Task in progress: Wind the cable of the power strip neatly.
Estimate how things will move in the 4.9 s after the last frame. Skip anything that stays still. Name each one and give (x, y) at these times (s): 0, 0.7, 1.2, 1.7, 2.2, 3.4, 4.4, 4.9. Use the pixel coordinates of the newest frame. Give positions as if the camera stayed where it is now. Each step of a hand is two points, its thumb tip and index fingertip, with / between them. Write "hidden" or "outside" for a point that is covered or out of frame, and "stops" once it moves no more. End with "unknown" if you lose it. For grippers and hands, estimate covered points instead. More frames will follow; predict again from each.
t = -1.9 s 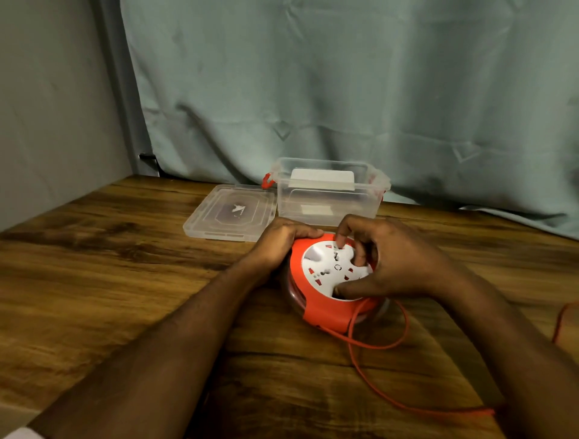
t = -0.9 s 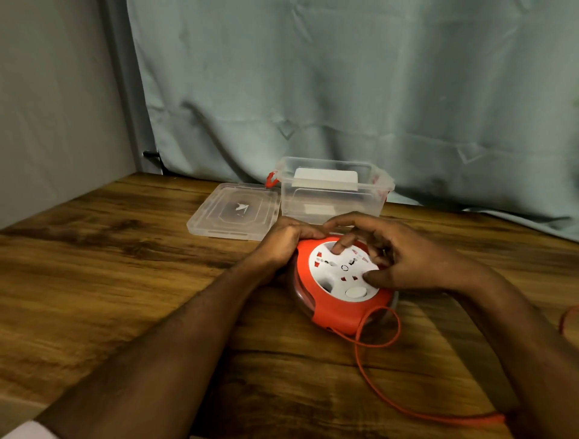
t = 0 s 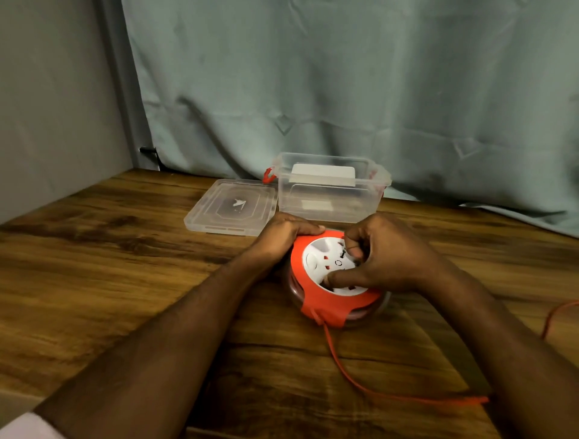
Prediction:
orange and white round power strip reel: (338, 273) (330, 260) (323, 246) (322, 240) (318, 237) (339, 269) stops
left hand: (322, 232)/(324, 234) (314, 224)/(317, 225) (297, 214)/(300, 212) (292, 212)/(296, 207) (288, 212)/(293, 208) (318, 228)/(321, 228) stops
right hand: (326, 282)/(362, 261) (339, 304)/(323, 302) (340, 272)/(343, 266) (361, 288)/(357, 291) (363, 280)/(366, 283) (346, 274)/(334, 225) (317, 254)/(346, 259) (357, 274)/(334, 228)

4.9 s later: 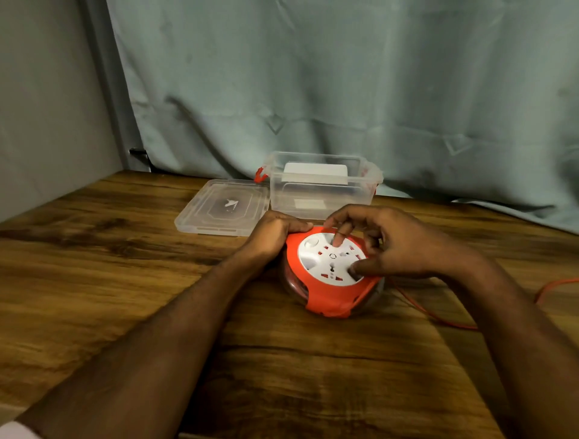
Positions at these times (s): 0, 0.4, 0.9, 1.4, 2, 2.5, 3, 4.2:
orange and white round power strip reel: (332, 267) (331, 273) (331, 272) (334, 276) (328, 282) (331, 273) stops
right hand: (350, 272)/(325, 227) (339, 286)/(340, 232) (311, 273)/(352, 266) (352, 275)/(318, 235) (349, 283)/(306, 209) (306, 272)/(332, 254) (353, 279)/(315, 217) (321, 266)/(336, 251)

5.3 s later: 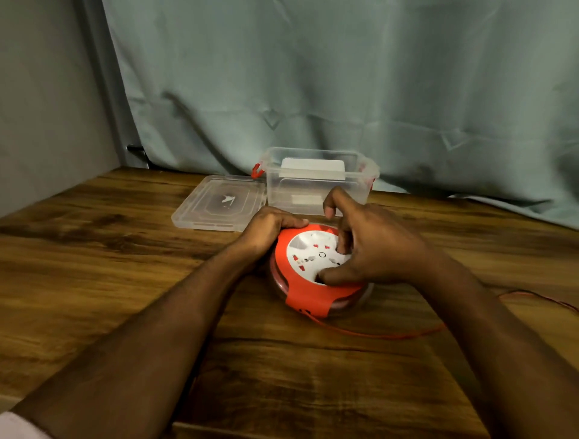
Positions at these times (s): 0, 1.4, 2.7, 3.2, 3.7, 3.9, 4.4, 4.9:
orange and white round power strip reel: (321, 266) (325, 270) (322, 267) (323, 266) (323, 270) (323, 270) (326, 277) (337, 318)
left hand: (307, 222)/(308, 228) (309, 227)/(315, 227) (306, 225)/(314, 225) (305, 222)/(314, 224) (309, 225)/(314, 227) (307, 227)/(314, 225) (313, 232)/(321, 237) (330, 264)/(331, 274)
right hand: (316, 283)/(325, 218) (328, 284)/(313, 201) (315, 282)/(324, 231) (334, 261)/(317, 232) (325, 286)/(323, 229) (313, 281)/(336, 247) (303, 264)/(330, 256) (329, 221)/(342, 233)

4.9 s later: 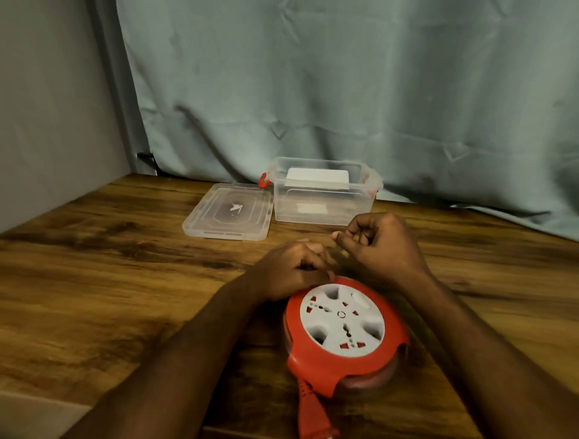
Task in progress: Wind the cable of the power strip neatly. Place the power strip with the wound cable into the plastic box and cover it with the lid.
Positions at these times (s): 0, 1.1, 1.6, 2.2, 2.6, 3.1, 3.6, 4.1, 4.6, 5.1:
orange and white round power strip reel: (342, 328) (343, 342) (343, 342) (409, 318) (346, 169) (320, 241) stops
clear plastic box with red latches: (323, 191) (335, 218) (335, 242) (334, 245) (334, 250) stops
clear plastic lid: (230, 211) (230, 211) (230, 211) (230, 211) (230, 211) (230, 211) (230, 211) (230, 210) (258, 77) (330, 205)
left hand: (336, 275)/(336, 285) (289, 212)/(287, 198) (263, 249)/(272, 224) (269, 249)/(273, 222) (266, 248)/(270, 222) (282, 257)/(266, 228) (265, 240)/(257, 226) (225, 236)/(230, 235) (162, 33)/(179, 48) (253, 182)/(255, 189)
right hand: (335, 233)/(347, 244) (380, 237)/(398, 208) (386, 304)/(422, 269) (425, 291)/(398, 227) (361, 149)/(334, 97) (333, 218)/(313, 192) (384, 240)/(408, 224) (387, 247)/(397, 242) (386, 245)/(401, 236) (429, 234)/(446, 215)

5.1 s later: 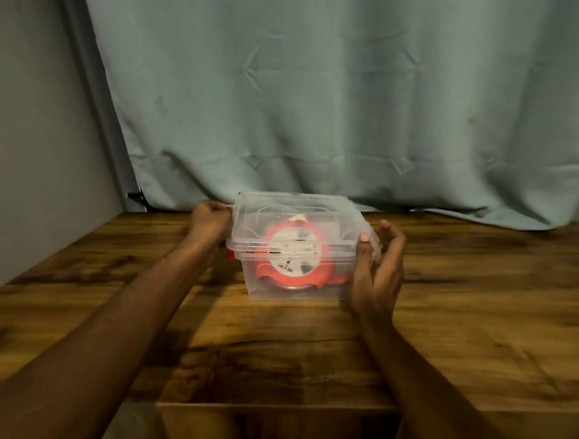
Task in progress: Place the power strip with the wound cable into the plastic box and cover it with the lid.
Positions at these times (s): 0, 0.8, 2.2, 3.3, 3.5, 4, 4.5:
orange and white round power strip reel: (295, 253) (295, 253) (295, 253) (295, 253) (295, 253) (293, 230) (291, 207)
clear plastic box with red latches: (304, 257) (304, 257) (304, 257) (304, 257) (304, 257) (299, 234) (295, 210)
clear plastic lid: (299, 222) (304, 232) (308, 232) (303, 232) (302, 231) (298, 211) (294, 190)
left hand: (234, 210)/(236, 215) (258, 224)/(256, 209) (277, 224)/(265, 210) (252, 221)/(238, 232) (244, 216)/(237, 224) (266, 222)/(265, 225) (268, 199)/(267, 205)
right hand: (369, 235)/(383, 220) (375, 240)/(375, 235) (352, 227)/(353, 235) (365, 222)/(357, 209) (363, 213)/(357, 198) (329, 216)/(330, 225) (320, 193)/(322, 200)

